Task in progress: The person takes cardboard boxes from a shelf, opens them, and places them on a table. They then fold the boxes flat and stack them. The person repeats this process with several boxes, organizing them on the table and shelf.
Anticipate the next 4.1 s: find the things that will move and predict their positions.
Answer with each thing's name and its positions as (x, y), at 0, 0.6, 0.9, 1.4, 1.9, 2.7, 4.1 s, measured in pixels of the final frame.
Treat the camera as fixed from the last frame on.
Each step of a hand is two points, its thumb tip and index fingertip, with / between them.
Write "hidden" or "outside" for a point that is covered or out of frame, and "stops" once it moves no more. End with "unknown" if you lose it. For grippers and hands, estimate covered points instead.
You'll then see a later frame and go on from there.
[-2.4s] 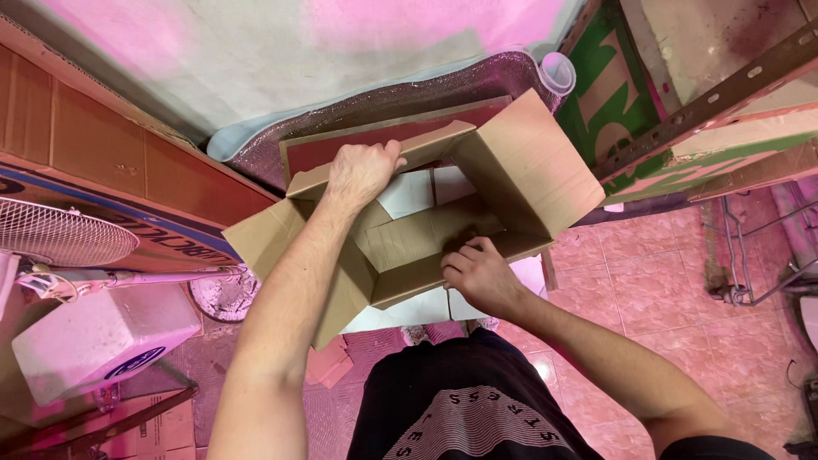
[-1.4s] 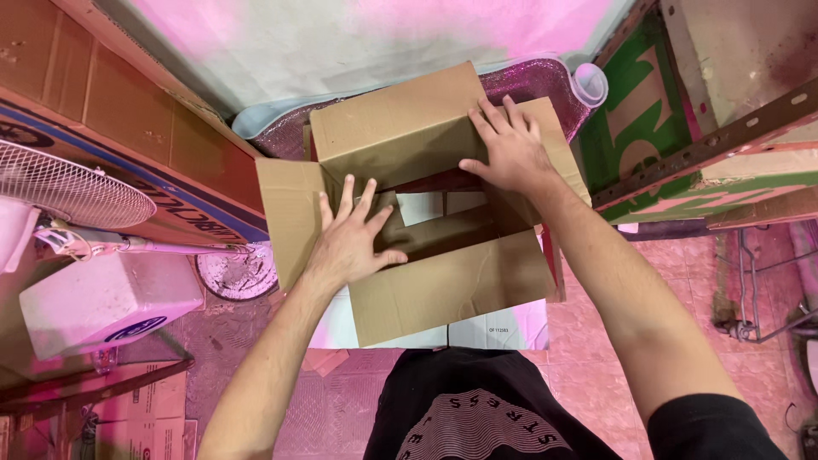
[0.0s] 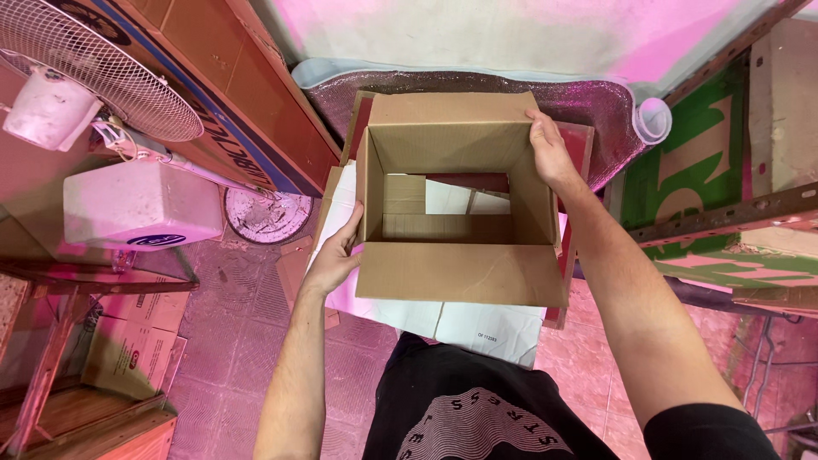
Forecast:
brown Caramelos/Balas/Candies cardboard box: (458, 198) (456, 179) (455, 179) (453, 178) (462, 176) (465, 164) (488, 192)
left hand: (373, 259)/(357, 205) (377, 234)/(355, 208) (377, 231)/(338, 218) (378, 235)/(316, 225) (384, 241)/(378, 217) (402, 257)/(418, 234) (614, 238)/(616, 229)
right hand: (536, 119)/(524, 108) (536, 116)/(523, 107) (528, 114)/(523, 110) (504, 128)/(529, 111) (507, 130)/(531, 112) (551, 59)/(572, 56) (458, 273)/(475, 202)

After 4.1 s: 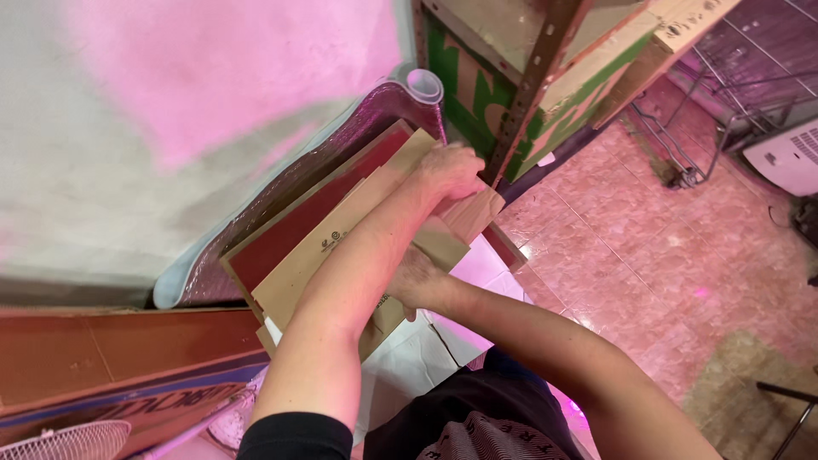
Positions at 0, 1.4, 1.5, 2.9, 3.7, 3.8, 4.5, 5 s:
brown Caramelos/Balas/Candies cardboard box: (377, 243) (368, 268) (367, 271) (353, 240) (348, 244) (361, 240) (351, 248) (351, 266)
left hand: (483, 184)/(479, 175) (392, 254)/(417, 247) (390, 255)/(412, 243) (283, 333)/(267, 306) (299, 327)/(279, 311) (271, 340)/(282, 325) (326, 265)/(327, 258) (359, 351)/(343, 317)
right hand: (419, 316)/(376, 259) (437, 321)/(374, 273) (435, 322)/(376, 270) (441, 254)/(440, 202) (443, 225)/(444, 206) (477, 209)/(461, 204) (344, 238)/(338, 230) (368, 222)/(339, 175)

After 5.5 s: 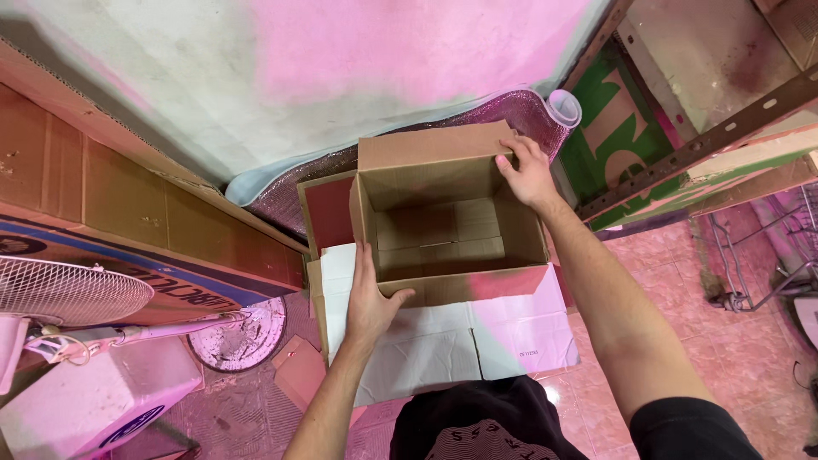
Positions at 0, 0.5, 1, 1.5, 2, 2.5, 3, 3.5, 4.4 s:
brown Caramelos/Balas/Candies cardboard box: (450, 220) (457, 230) (455, 216) (449, 209) (461, 206) (474, 209) (468, 216) (456, 213) (464, 205)
left hand: (413, 292)/(367, 243) (372, 288)/(364, 247) (383, 253)/(356, 246) (374, 258)/(325, 240) (434, 278)/(428, 262) (454, 294)/(455, 263) (437, 215)/(420, 194) (426, 213)/(417, 182) (553, 186)/(546, 191)
right hand: (497, 158)/(502, 141) (509, 146)/(503, 141) (518, 142)/(504, 143) (495, 167)/(519, 141) (492, 172)/(522, 142) (556, 113)/(563, 91) (501, 162)/(508, 145) (496, 140)/(504, 125) (447, 268)/(467, 224)

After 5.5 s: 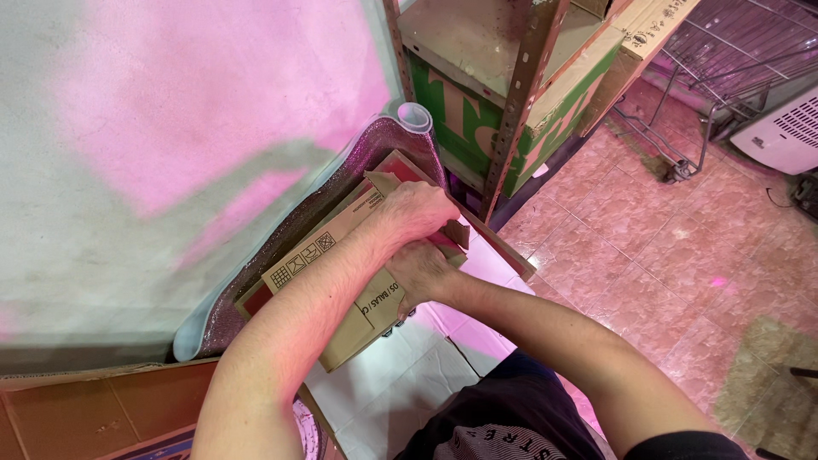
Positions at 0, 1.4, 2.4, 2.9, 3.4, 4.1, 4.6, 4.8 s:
brown Caramelos/Balas/Candies cardboard box: (364, 268) (366, 260) (414, 269) (558, 230) (768, 103) outside outside outside
left hand: (445, 223)/(448, 224) (335, 289)/(311, 268) (311, 344)/(344, 323) (421, 380)/(428, 326) (670, 221)/(607, 151) (657, 98)/(592, 68) (612, 81)/(566, 80) (691, 71)/(613, 73)
right hand: (403, 319)/(388, 263) (406, 253)/(406, 214) (507, 210)/(483, 214) (768, 190)/(661, 166) outside outside outside outside

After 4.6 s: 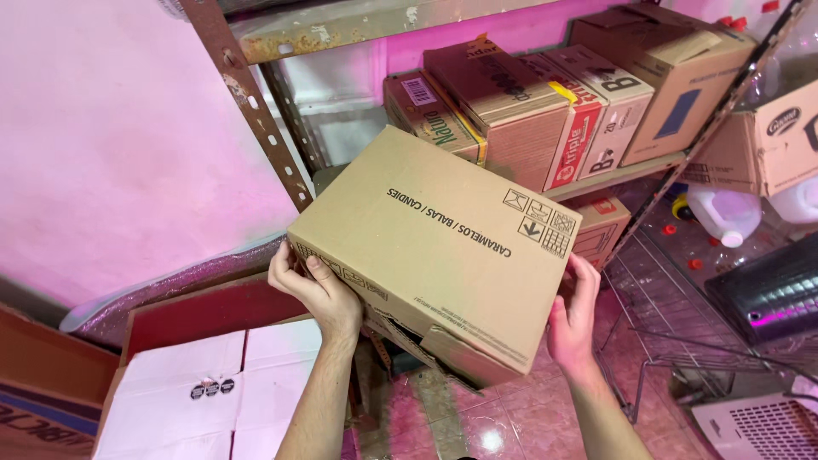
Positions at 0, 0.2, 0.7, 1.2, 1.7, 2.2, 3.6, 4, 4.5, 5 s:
brown Caramelos/Balas/Candies cardboard box: (435, 249) (463, 260) (488, 287) (467, 259) (442, 260) (451, 236) (397, 300) (423, 319) (473, 341) (493, 286)
Natura cardboard box with yellow stripe: (432, 115) (432, 115) (432, 115) (432, 115) (432, 115) (432, 115) (424, 126) (447, 145) (620, 187) (655, 212)
left hand: (307, 260)/(280, 245) (347, 277)/(302, 255) (363, 285)/(323, 250) (342, 271)/(314, 234) (331, 271)/(311, 234) (361, 298)/(331, 261) (414, 450)/(318, 395) (423, 451)/(369, 397) (427, 446)/(399, 385) (412, 357)/(367, 285)
right hand: (558, 298)/(571, 253) (571, 256)/(563, 215) (565, 290)/(566, 249) (561, 288)/(562, 256) (559, 309)/(555, 274) (562, 248)/(538, 229) (420, 193)/(446, 164) (468, 191)/(491, 174) (705, 223)/(734, 197) (746, 261)/(778, 245)

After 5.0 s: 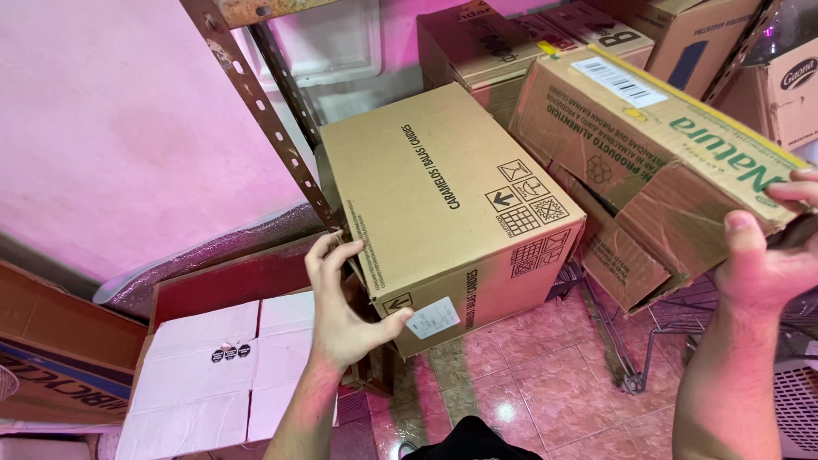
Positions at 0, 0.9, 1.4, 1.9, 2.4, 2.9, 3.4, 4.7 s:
brown Caramelos/Balas/Candies cardboard box: (447, 211) (384, 119) (319, 166) (319, 166) (319, 166) (319, 166) (387, 125) (404, 147)
Natura cardboard box with yellow stripe: (652, 169) (581, 191) (570, 231) (430, 128) (370, 80) (368, 57) (352, 64) (352, 64)
left hand: (407, 312)/(363, 246) (393, 207)/(375, 165) (451, 254)/(423, 219) (420, 255)/(370, 168) (368, 166)/(321, 130) (370, 152)/(346, 112) (376, 173)/(349, 146) (551, 187)/(555, 179)
right hand: (742, 212)/(776, 195) (674, 218)/(699, 208) (727, 249)/(716, 239) (597, 143)/(587, 139) (433, 135)/(460, 88) (413, 135)/(422, 90) (401, 163)/(413, 120) (554, 117)/(585, 63)

